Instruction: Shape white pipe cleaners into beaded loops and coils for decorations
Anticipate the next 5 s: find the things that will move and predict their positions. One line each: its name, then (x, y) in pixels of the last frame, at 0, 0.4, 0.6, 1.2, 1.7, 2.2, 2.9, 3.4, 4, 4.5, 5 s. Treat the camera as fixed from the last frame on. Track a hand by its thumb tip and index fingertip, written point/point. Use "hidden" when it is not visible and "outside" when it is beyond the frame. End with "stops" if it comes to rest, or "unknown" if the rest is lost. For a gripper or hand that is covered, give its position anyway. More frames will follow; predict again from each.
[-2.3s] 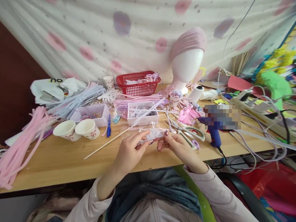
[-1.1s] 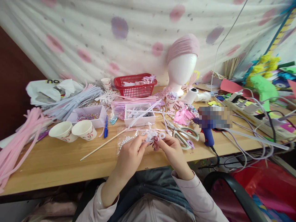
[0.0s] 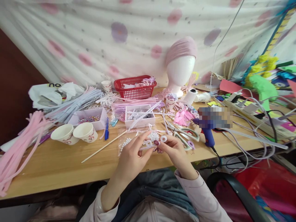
white looped pipe cleaner: (155, 142) (157, 142) (158, 143) (157, 143) (156, 137) (157, 137) (157, 137) (154, 139) (151, 142) (149, 143) (147, 145)
left hand: (150, 146)/(152, 134) (155, 145)/(159, 141) (155, 147)/(159, 143) (153, 144)/(156, 139) (141, 144)/(146, 144) (144, 149)/(152, 146) (150, 152)/(147, 132) (150, 151)/(142, 130) (142, 141)/(143, 132) (138, 141)/(140, 134) (136, 143)/(138, 135)
right hand: (155, 141)/(157, 148) (156, 143)/(157, 148) (156, 143)/(160, 150) (156, 144)/(155, 148) (154, 140)/(157, 148) (151, 141)/(151, 142) (151, 138)/(152, 136) (147, 141)/(149, 141) (145, 143)/(149, 145) (143, 146)/(144, 147) (140, 145)/(144, 147)

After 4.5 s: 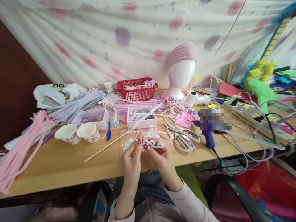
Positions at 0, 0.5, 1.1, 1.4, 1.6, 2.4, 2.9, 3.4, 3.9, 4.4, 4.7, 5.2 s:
white looped pipe cleaner: (151, 143) (149, 146) (148, 143) (149, 145) (150, 149) (152, 143) (153, 141) (152, 141) (150, 138) (154, 137) (154, 150) (157, 138)
left hand: (140, 141)/(142, 134) (139, 143)/(141, 135) (139, 143)/(141, 136) (136, 141)/(140, 136) (138, 145)/(139, 142) (139, 147)/(145, 143) (139, 144)/(147, 134) (136, 144)/(147, 134) (141, 140)/(147, 144) (143, 140)/(139, 148) (144, 141)/(141, 148) (146, 141)/(142, 149)
right hand: (145, 146)/(147, 147) (143, 145)/(146, 147) (142, 145)/(150, 147) (143, 145)/(150, 147) (146, 151)/(149, 150) (144, 145)/(154, 147) (148, 141)/(155, 143) (146, 142)/(154, 143) (149, 140)/(151, 141) (148, 140)/(154, 140) (150, 148)/(151, 153) (150, 146)/(158, 144)

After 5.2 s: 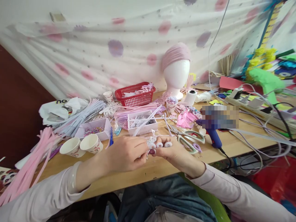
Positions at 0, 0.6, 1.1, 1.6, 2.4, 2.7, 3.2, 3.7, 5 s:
white looped pipe cleaner: (158, 145) (158, 146) (157, 146) (156, 141) (159, 146) (160, 147) (162, 152) (162, 153) (153, 149)
left hand: (146, 150)/(143, 158) (145, 149)/(149, 148) (150, 149)/(146, 154) (156, 147)/(153, 152) (154, 148)/(152, 142) (152, 147)/(154, 144) (153, 153)/(153, 146) (154, 157)/(154, 146) (150, 154)/(148, 146)
right hand: (150, 154)/(160, 151) (151, 149)/(157, 151) (150, 148)/(157, 150) (153, 142)/(157, 147) (156, 146)/(163, 153) (155, 146)/(157, 152) (159, 148)/(158, 152) (160, 149)/(161, 158) (162, 144)/(161, 150)

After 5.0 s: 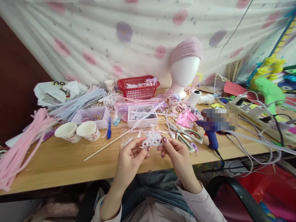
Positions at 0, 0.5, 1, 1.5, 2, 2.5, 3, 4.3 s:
white looped pipe cleaner: (153, 142) (155, 146) (156, 147) (154, 150) (152, 150) (157, 159) (154, 160) (166, 148)
left hand: (149, 147)/(147, 139) (152, 144)/(154, 141) (153, 146)/(153, 146) (146, 144)/(144, 143) (149, 148)/(147, 145) (153, 156)/(153, 152) (151, 160)/(154, 155) (150, 156)/(152, 154)
right hand: (163, 139)/(160, 145) (157, 143)/(157, 149) (161, 141)/(160, 151) (154, 146)/(153, 152) (155, 149)/(153, 150) (158, 144)/(156, 140) (155, 151)/(155, 160) (157, 146)/(160, 152)

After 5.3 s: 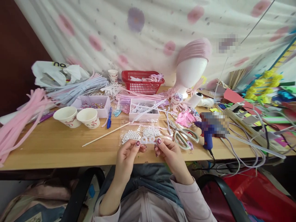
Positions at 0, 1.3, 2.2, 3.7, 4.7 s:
white looped pipe cleaner: (148, 141) (148, 154) (149, 154) (146, 145) (150, 155)
left hand: (139, 142)/(142, 147) (144, 144)/(138, 145) (146, 146)/(139, 144) (141, 141)/(139, 141) (146, 147)/(145, 148)
right hand: (157, 139)/(155, 149) (146, 141)/(149, 144) (146, 139)/(148, 144) (146, 140)/(146, 144) (151, 148)/(149, 147)

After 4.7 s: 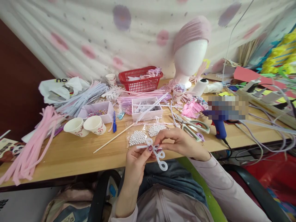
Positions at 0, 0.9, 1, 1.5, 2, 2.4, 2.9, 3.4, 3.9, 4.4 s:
white looped pipe cleaner: (157, 154) (165, 163) (165, 163) (153, 145) (156, 147) (155, 148) (149, 144) (154, 141) (159, 141) (163, 146)
left hand: (152, 147)/(151, 147) (160, 152)/(160, 152) (161, 153)/(160, 154) (148, 141)/(146, 142) (156, 144)/(150, 142) (158, 147)/(152, 144) (149, 142)/(144, 140) (153, 144)/(152, 146) (156, 148)/(154, 150) (163, 157)/(157, 159)
right hand: (156, 147)/(155, 146) (161, 148)/(155, 149) (161, 148)/(156, 149) (163, 144)/(158, 138) (158, 147)/(155, 144) (159, 147)/(157, 147) (161, 153)/(158, 145) (157, 145)/(160, 150) (164, 140)/(168, 145) (163, 146)/(167, 149)

